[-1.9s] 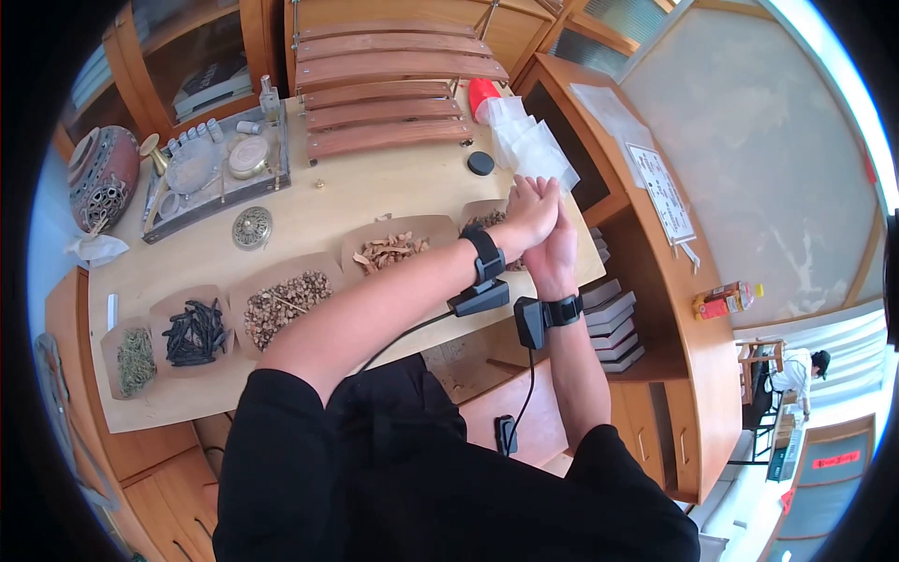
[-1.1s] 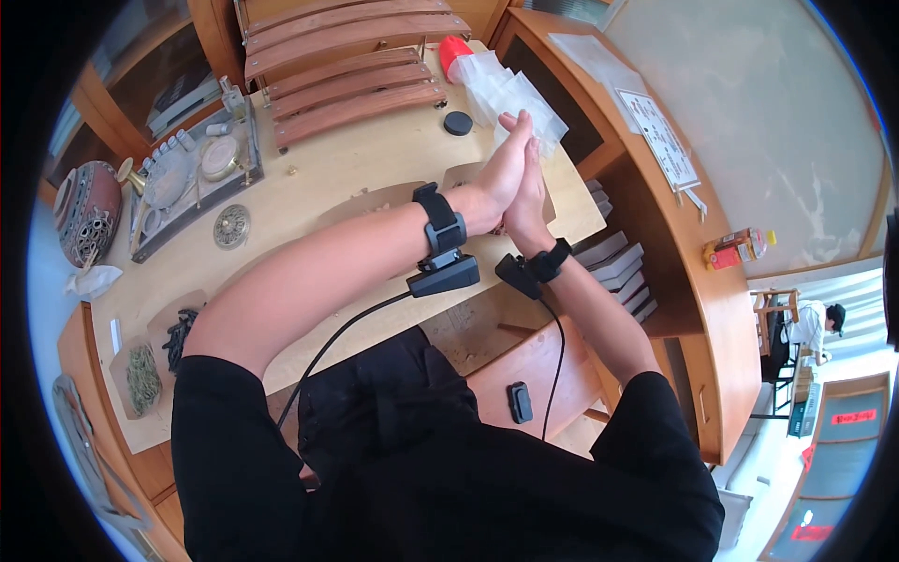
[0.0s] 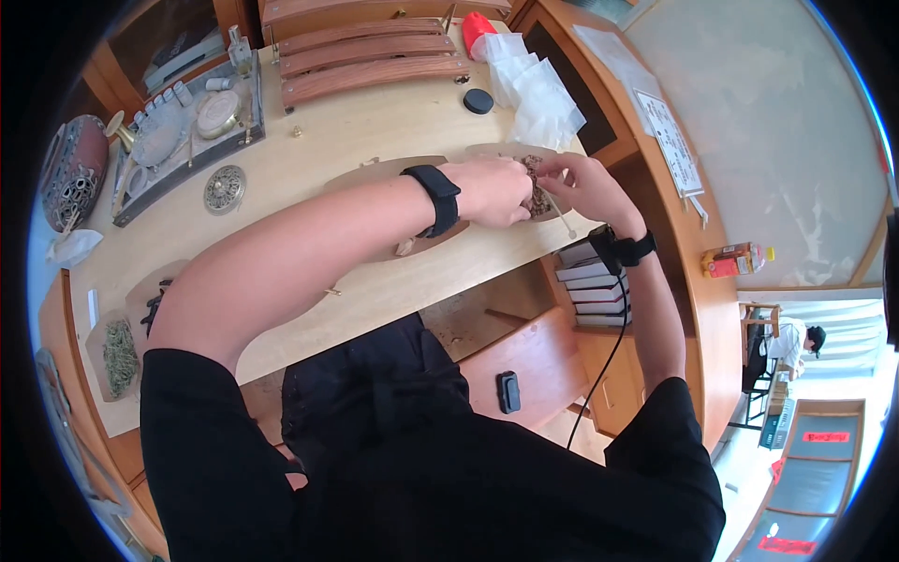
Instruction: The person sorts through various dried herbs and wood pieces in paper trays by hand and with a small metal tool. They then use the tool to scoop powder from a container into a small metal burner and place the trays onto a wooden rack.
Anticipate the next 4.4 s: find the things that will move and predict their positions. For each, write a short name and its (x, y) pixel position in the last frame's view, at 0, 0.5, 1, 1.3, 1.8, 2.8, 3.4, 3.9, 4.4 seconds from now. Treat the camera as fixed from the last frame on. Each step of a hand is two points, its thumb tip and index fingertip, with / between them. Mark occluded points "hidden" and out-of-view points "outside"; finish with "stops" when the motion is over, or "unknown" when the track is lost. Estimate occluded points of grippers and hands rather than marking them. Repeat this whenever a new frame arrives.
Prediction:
small white spoon: (558, 212) (547, 210) (537, 209) (539, 189) hidden hidden (513, 170) stops
thin brass incense tool: (247, 115) (247, 115) (247, 115) (247, 115) (247, 115) (247, 115) (247, 115) (247, 115) (238, 95)
left hand: (511, 216)/(511, 205) (515, 223)/(507, 200) (499, 228)/(487, 208) (481, 245)/(489, 212) (492, 199)/(488, 192) (465, 202)/(462, 187) (123, 423)/(117, 412) (111, 289)/(106, 265) (185, 176)/(193, 158)
right hand: (543, 182)/(542, 173) (555, 198)/(559, 199) (566, 211)/(565, 209) (564, 197)/(564, 193) (541, 174)/(538, 162) (525, 192)/(523, 170) (419, 213)/(415, 184) (268, 143)/(251, 128) (235, 102)/(229, 97)

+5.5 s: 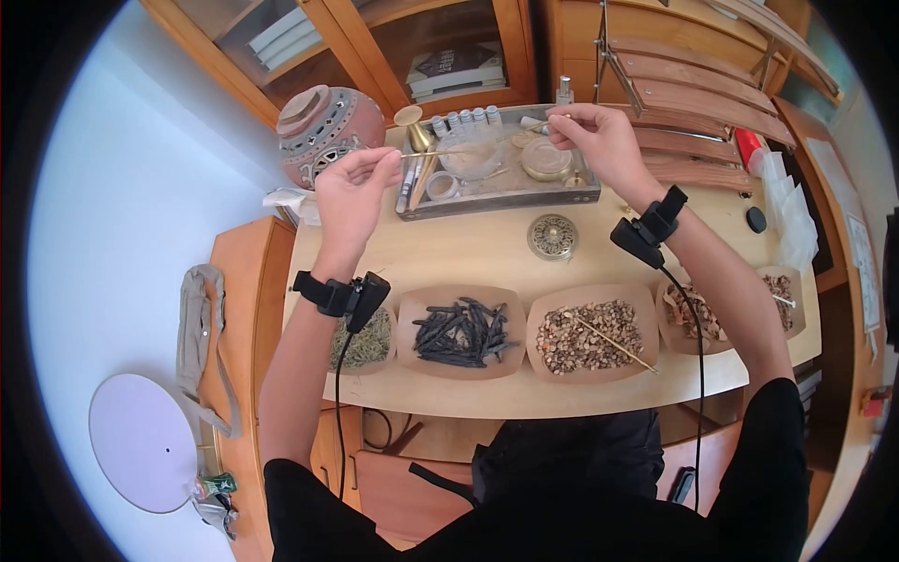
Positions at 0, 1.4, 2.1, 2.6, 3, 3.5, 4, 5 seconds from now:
small brass powder spoon: (430, 153) (415, 157) (430, 158) (446, 141) (442, 119) (484, 128) (489, 125) (484, 133)
thin brass incense tool: (545, 125) (500, 136) (599, 173) hidden hidden hidden hidden hidden
left hand: (396, 156)/(397, 152) (379, 156)/(376, 152) (395, 160)/(391, 154) (432, 142)/(429, 135) (443, 129)/(436, 117) (402, 222)/(395, 186) (397, 242)/(381, 217) (401, 241)/(384, 228)
right hand: (556, 116)/(547, 114) (528, 131)/(522, 124) (613, 184)/(603, 172) (550, 176)/(545, 153) (451, 131)/(455, 125) (474, 126)/(474, 136) (480, 118)/(485, 127) (480, 120)/(478, 129)

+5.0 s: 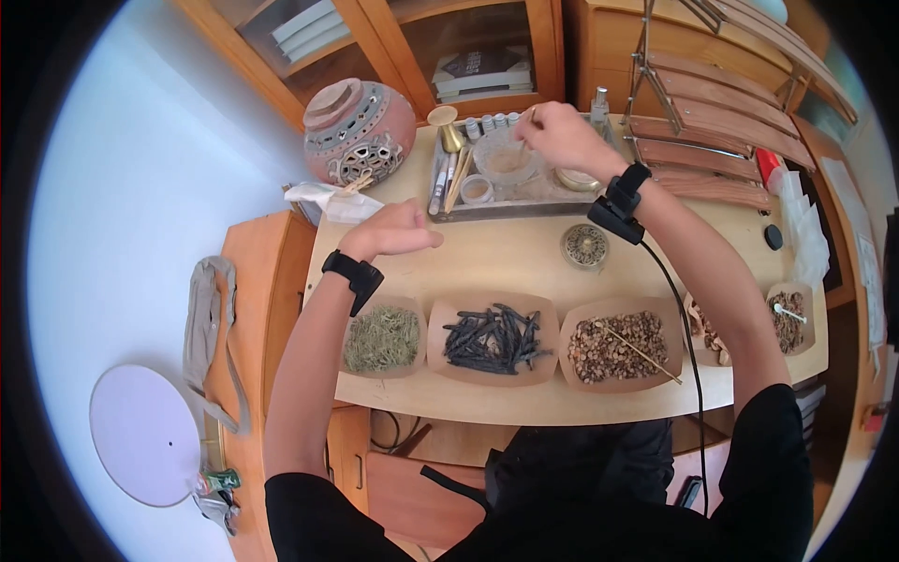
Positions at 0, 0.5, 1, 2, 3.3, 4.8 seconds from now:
long brass stirring tool: (641, 353) (641, 353) (641, 353) (641, 353) (641, 353) (665, 355)
small brass powder spoon: (525, 139) (509, 148) (526, 144) (529, 132) hidden hidden
left hand: (434, 243)/(415, 229) (437, 244)/(421, 231) (437, 247)/(420, 225) (496, 254)/(503, 197) (436, 411)/(406, 387) (518, 423)/(513, 413)
right hand: (521, 126)/(516, 135) (506, 136)/(511, 147) (524, 139)/(522, 144) (530, 133)/(523, 134) (557, 201)/(541, 195) (704, 377)/(696, 381)

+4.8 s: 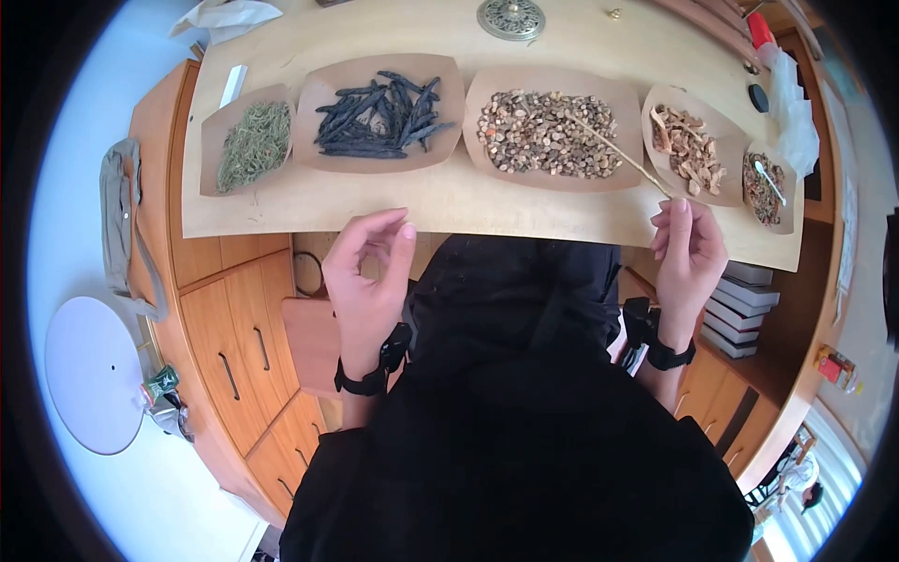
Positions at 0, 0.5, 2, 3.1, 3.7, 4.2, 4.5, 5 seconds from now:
paper tray of small round herb slices: (551, 131) (551, 131) (547, 153) (560, 166) (750, 43) hidden hidden hidden
long brass stirring tool: (622, 156) (623, 178) (591, 203) (595, 178) (758, 66) hidden hidden hidden
left hand: (409, 229)/(402, 215) (491, 163)/(478, 194) (495, 203)/(495, 230) (488, 206)/(489, 227) (592, 152)/(596, 166) (424, 239)/(437, 245) (450, 239)/(455, 243) (445, 235)/(455, 238)
right hand: (676, 202)/(662, 206) (675, 218)/(669, 222) (652, 225)/(637, 250) (649, 196)/(636, 193) (827, 126)/(806, 121) unknown

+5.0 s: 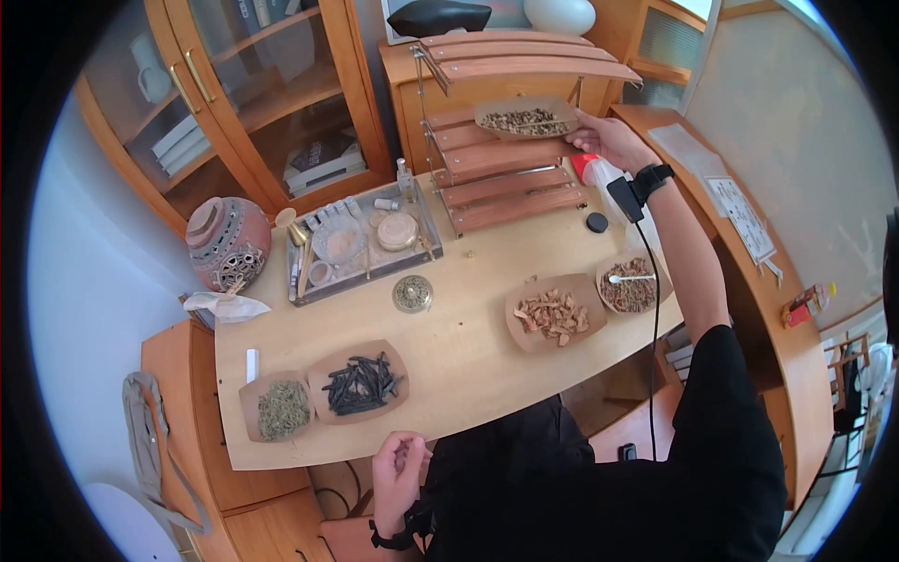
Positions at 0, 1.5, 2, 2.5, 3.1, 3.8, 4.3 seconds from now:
paper tray of green dried herbs: (279, 406) (279, 406) (279, 406) hidden hidden (274, 409) (292, 373)
paper tray of black sticks: (358, 384) (359, 371) (337, 150) (451, 43) hidden hidden hidden
paper tray of tan wood chips: (552, 315) (552, 315) (552, 315) (552, 315) (552, 315) (553, 313) (570, 188)
paper tray of reddish-brown herb bits: (631, 284) (672, 239) (652, 50) (566, 40) hidden hidden hidden
small white spoon: (631, 278) (676, 232) (649, 46) (564, 37) hidden hidden hidden
left hand: (418, 440)/(425, 440) (342, 407)/(360, 414) (291, 179)/(311, 196) (426, 40)/(435, 55) (419, 114)/(427, 163) (246, 428)/(250, 426) (259, 400)/(261, 394)
right hand: (579, 113)/(572, 124) (717, 249)/(706, 241) (707, 72)/(703, 77) (626, 38)/(614, 48) (651, 232)/(638, 231) (605, 307)/(594, 307) (618, 194)/(607, 198)

